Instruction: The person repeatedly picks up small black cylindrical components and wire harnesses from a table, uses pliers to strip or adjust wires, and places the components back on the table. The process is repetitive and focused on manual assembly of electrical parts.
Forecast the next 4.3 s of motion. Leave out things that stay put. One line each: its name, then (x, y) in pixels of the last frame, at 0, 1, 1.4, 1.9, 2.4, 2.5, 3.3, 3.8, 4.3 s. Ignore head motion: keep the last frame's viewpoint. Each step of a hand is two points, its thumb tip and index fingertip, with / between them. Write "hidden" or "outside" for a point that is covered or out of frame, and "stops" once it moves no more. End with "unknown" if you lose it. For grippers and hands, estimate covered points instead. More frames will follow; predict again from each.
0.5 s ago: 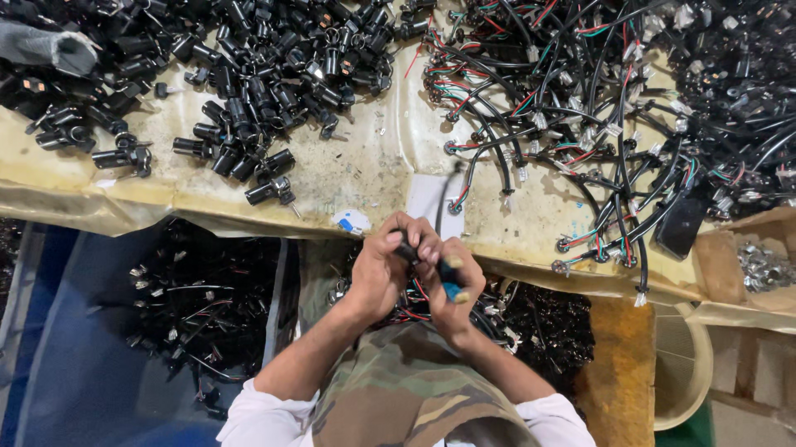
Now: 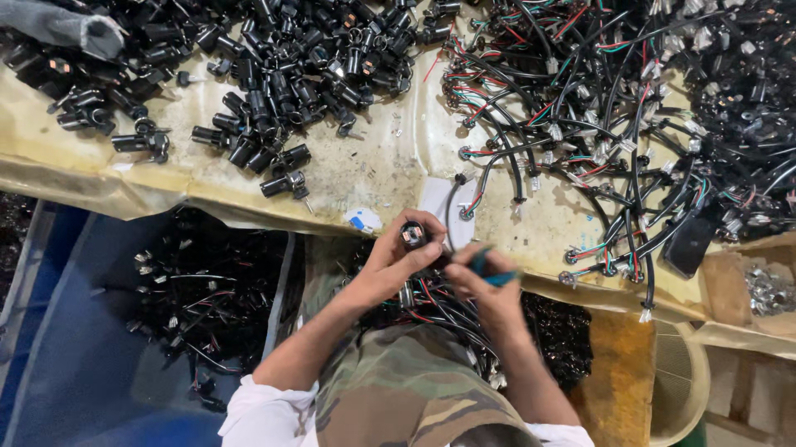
teal-handled pliers: (493, 272) (555, 296) (551, 185) (511, 198) (428, 216) (430, 222) (558, 278) (490, 264) (591, 321)
black cylindrical key switch: (414, 235) (450, 327) (388, 345) hidden hidden hidden hidden hidden hidden
black wire harness: (448, 216) (459, 241) (427, 370) hidden hidden hidden hidden hidden hidden
black cylindrical key switch: (282, 185) (282, 185) (282, 185) (273, 186) (394, 186) (417, 195) (447, 259) (439, 276) (472, 336)
black wire harness: (506, 150) (506, 150) (506, 150) (496, 162) (494, 166) (490, 167) (527, 196) (475, 205) (510, 252)
left hand: (440, 251)/(443, 232) (466, 340)/(452, 321) (416, 362)/(432, 352) (269, 200)/(262, 179) (399, 201)/(391, 170) (420, 211)/(415, 177) (467, 284)/(465, 257) (453, 297)/(446, 279) (480, 349)/(470, 327)
right hand: (453, 269)/(465, 263) (583, 317)/(521, 319) (515, 181)/(510, 189) (484, 192)/(489, 190) (439, 231)/(440, 208) (436, 229)/(441, 210) (491, 265)/(511, 253) (447, 275)/(463, 265) (613, 360)/(543, 347)

